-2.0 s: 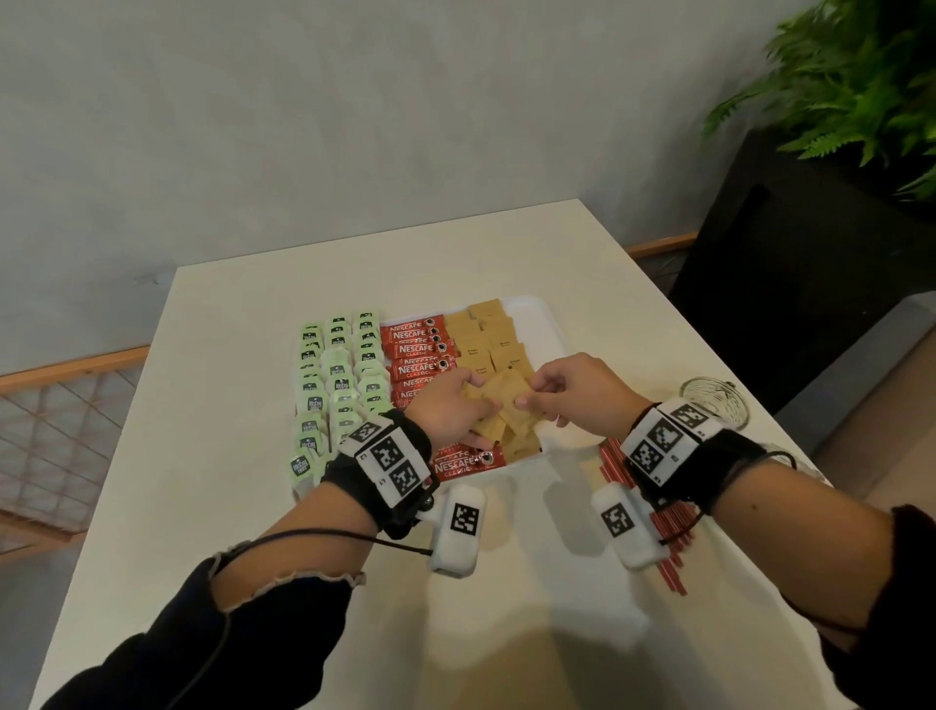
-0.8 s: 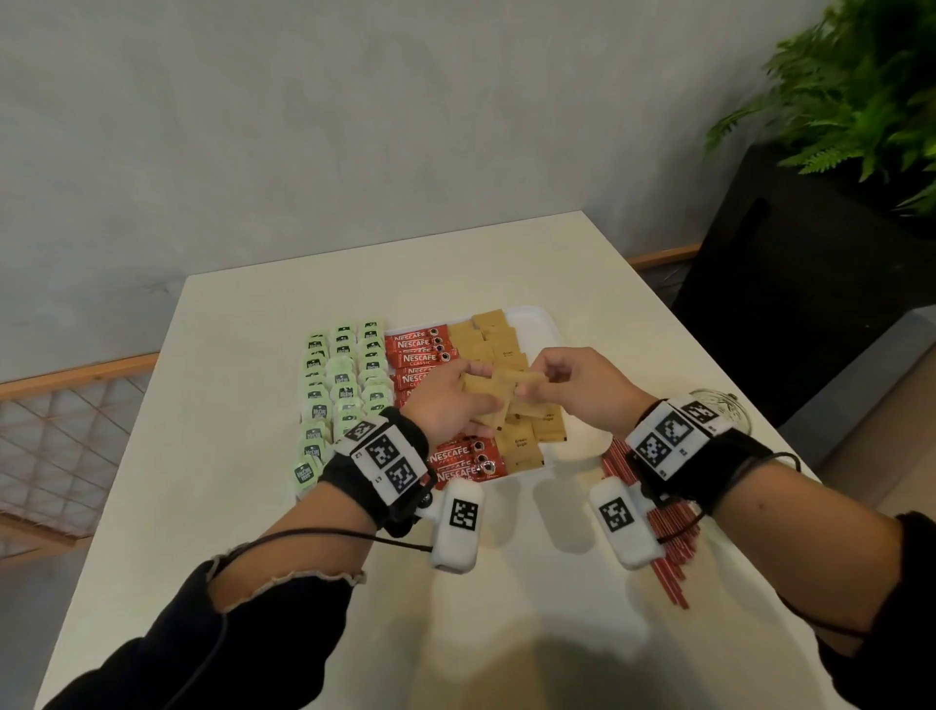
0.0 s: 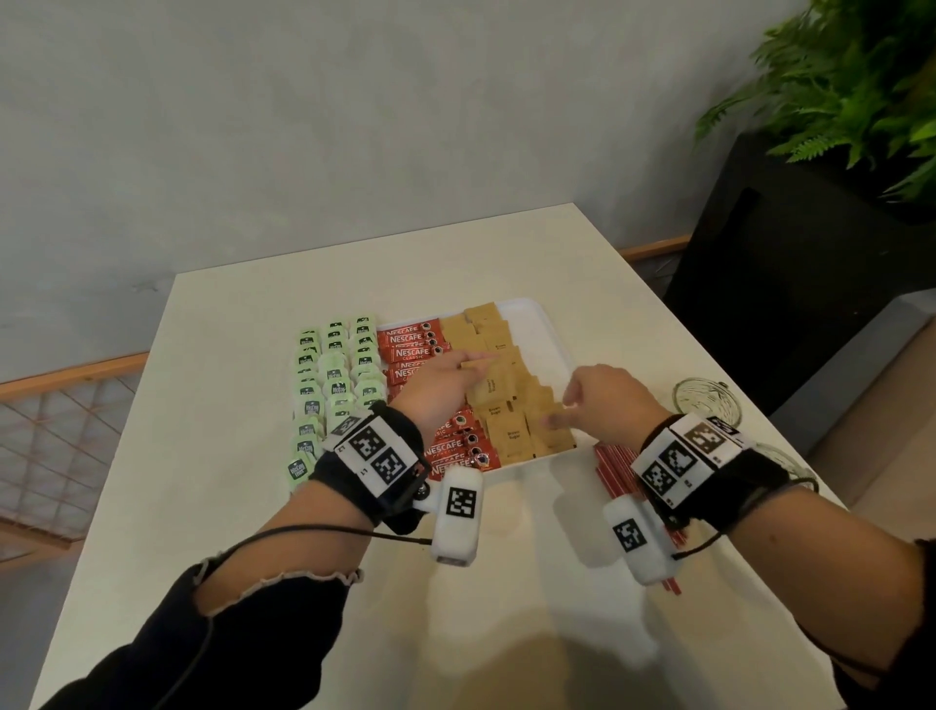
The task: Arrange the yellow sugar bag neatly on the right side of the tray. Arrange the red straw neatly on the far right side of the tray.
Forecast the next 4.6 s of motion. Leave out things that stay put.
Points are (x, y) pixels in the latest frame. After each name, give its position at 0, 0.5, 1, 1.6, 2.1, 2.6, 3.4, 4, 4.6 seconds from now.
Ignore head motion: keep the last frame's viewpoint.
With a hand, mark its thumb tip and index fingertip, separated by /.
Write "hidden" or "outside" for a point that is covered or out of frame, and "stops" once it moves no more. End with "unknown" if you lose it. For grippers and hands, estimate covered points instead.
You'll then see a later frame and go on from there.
yellow sugar packets: (494, 386) (532, 394) (537, 417) stops
bundle of red straws: (613, 468) (613, 468) (613, 468) (613, 468) (659, 538) (639, 566) (620, 586) (615, 513) (522, 443)
bundle of red straws: (670, 542) (670, 542) (670, 542) (670, 542) (671, 581) (593, 593) (575, 559) (566, 541) (566, 541)
left hand: (484, 368)/(503, 358) (523, 376)/(529, 367) (525, 433)/(500, 404) (534, 414)/(530, 394) (611, 519)/(591, 521) (623, 570)/(574, 511) (559, 544)/(555, 524) (567, 485)/(564, 490) (539, 417)/(542, 437)
right hand: (539, 421)/(574, 418) (534, 399)/(556, 404) (554, 422)/(569, 433) (553, 421)/(565, 404) (609, 477)/(611, 481) (606, 532)/(595, 530) (591, 549)/(591, 517) (578, 492)/(581, 428) (519, 489)/(536, 351)

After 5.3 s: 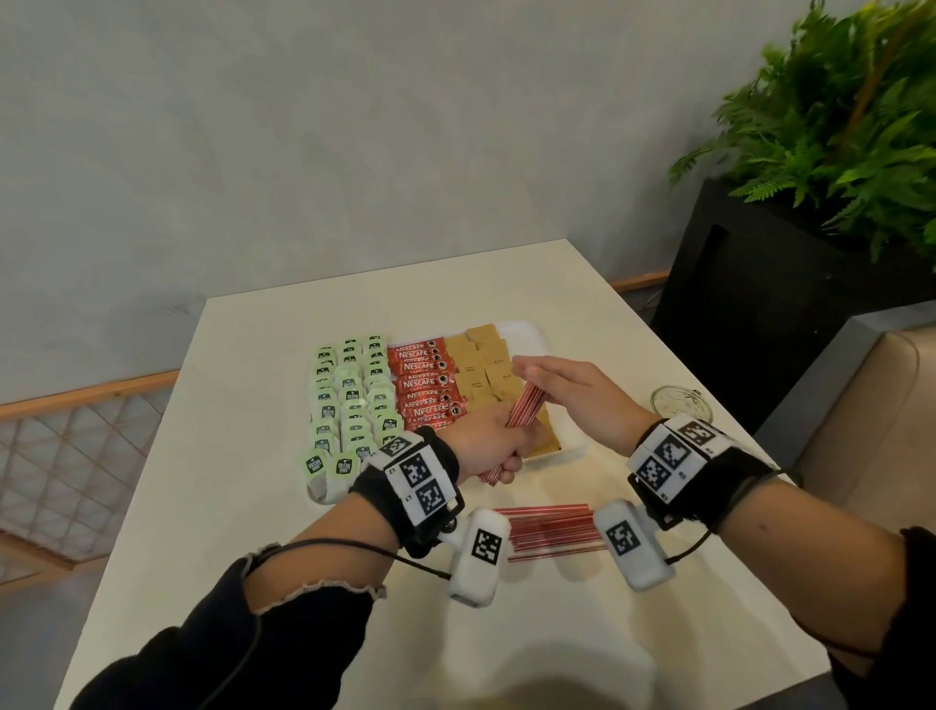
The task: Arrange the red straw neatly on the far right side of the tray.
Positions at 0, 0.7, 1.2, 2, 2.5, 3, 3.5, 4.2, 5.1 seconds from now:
bundle of red straws: (521, 417) (523, 352) (538, 338) (534, 357) (537, 356) (533, 352) (525, 348) stops
bundle of red straws: (548, 531) (548, 531) (548, 531) (548, 531) (548, 531) (548, 531) (548, 531) (576, 515) (569, 508)
left hand: (539, 438)/(536, 436) (547, 366)/(544, 367) (524, 341)/(508, 314) (536, 376)/(522, 343) (544, 389)/(520, 337) (543, 382)/(518, 331) (538, 404)/(526, 380) (555, 555)/(545, 519) (547, 521)/(538, 526)
right hand: (528, 369)/(516, 355) (510, 329)/(527, 346) (525, 317)/(543, 327) (541, 355)/(530, 327) (551, 386)/(536, 327) (553, 381)/(539, 326) (557, 440)/(550, 404) (580, 547)/(573, 511) (571, 528)/(573, 523)

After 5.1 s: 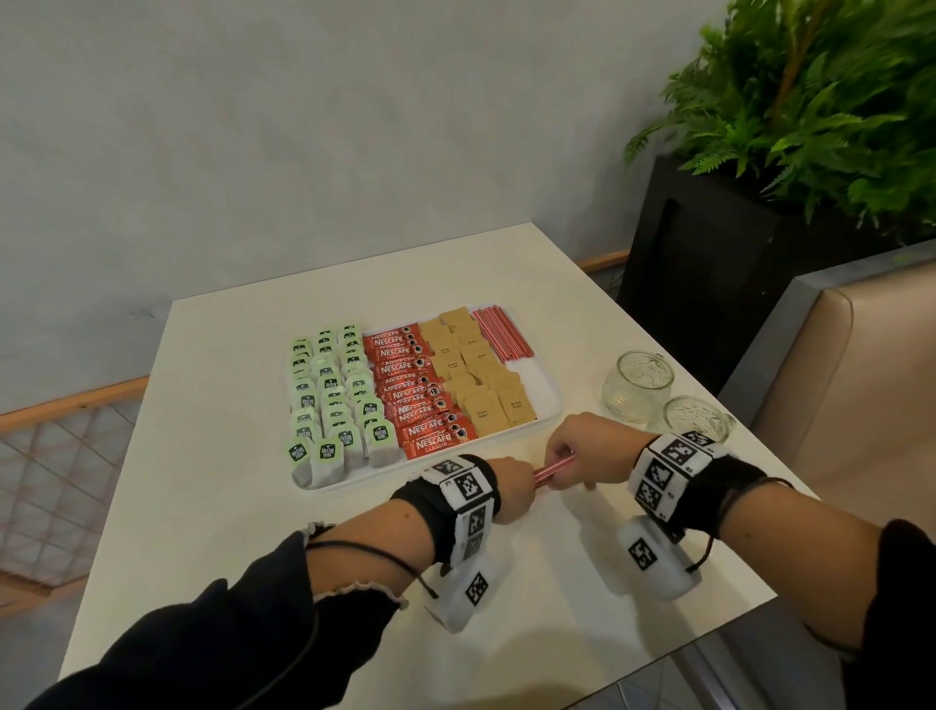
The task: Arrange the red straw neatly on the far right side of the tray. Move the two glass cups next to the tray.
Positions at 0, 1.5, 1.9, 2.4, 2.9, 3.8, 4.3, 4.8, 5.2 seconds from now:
bundle of red straws: (547, 471) (500, 392) (505, 324) (535, 372) (495, 347) stops
white tray of packets: (418, 389) (418, 389) (418, 389) (418, 389) (418, 389) (418, 389) (413, 387) (387, 362) (389, 364)
left hand: (526, 485)/(519, 491) (519, 387)/(520, 404) (524, 336)/(526, 349) (537, 387)/(510, 332) (546, 401)/(509, 348) (495, 427)/(436, 356) (402, 473)/(321, 403) (374, 442)/(305, 372) (405, 432)/(339, 346)
right hand: (550, 488)/(551, 484) (487, 361)/(517, 386) (494, 312)/(511, 337) (518, 353)/(530, 364) (530, 355)/(537, 342) (499, 426)/(506, 332) (505, 438)/(512, 336) (469, 407)/(479, 316) (493, 413)/(496, 302)

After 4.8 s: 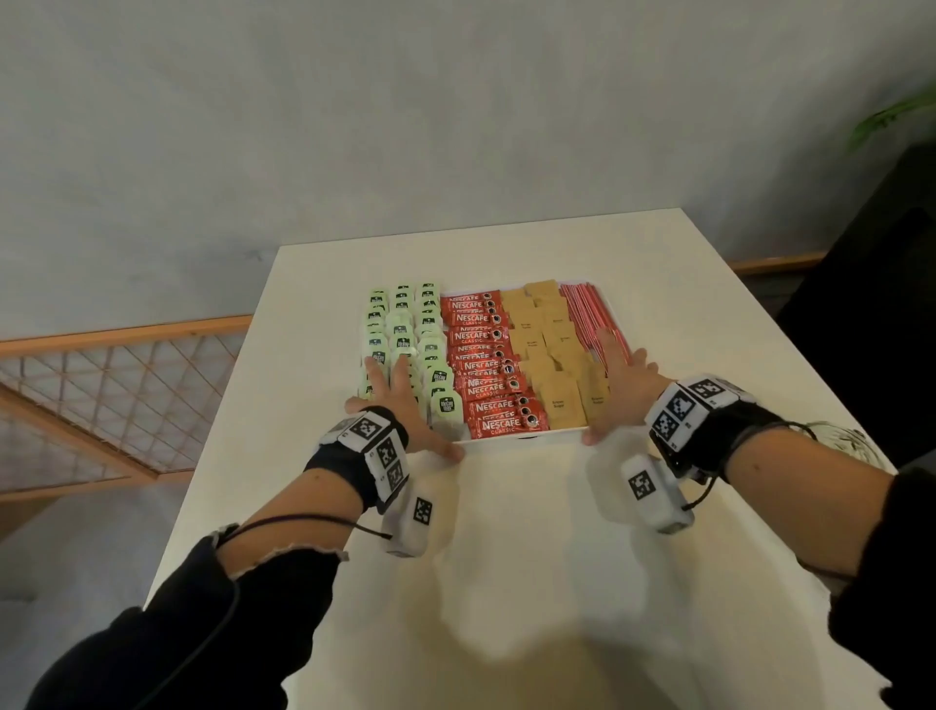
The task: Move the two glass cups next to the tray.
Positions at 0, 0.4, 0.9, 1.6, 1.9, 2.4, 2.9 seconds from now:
clear glass cup: (839, 447) (839, 447) (839, 447) (830, 464) (773, 420) (678, 308) (676, 288)
clear glass cup: (852, 574) (852, 574) (892, 565) (776, 524) (690, 434) (627, 351) (693, 353)
left hand: (464, 456)/(400, 357) (503, 457)/(443, 340) (781, 601)/(729, 477) (831, 584)/(766, 485) (728, 474)/(681, 394) (670, 374)/(618, 325) (707, 398)/(672, 310)
right hand: (579, 438)/(609, 328) (615, 462)/(642, 321) (868, 595)/(931, 477) (849, 502)/(876, 419) (774, 440)/(807, 382) (695, 325)/(713, 300) (723, 345)/(699, 335)

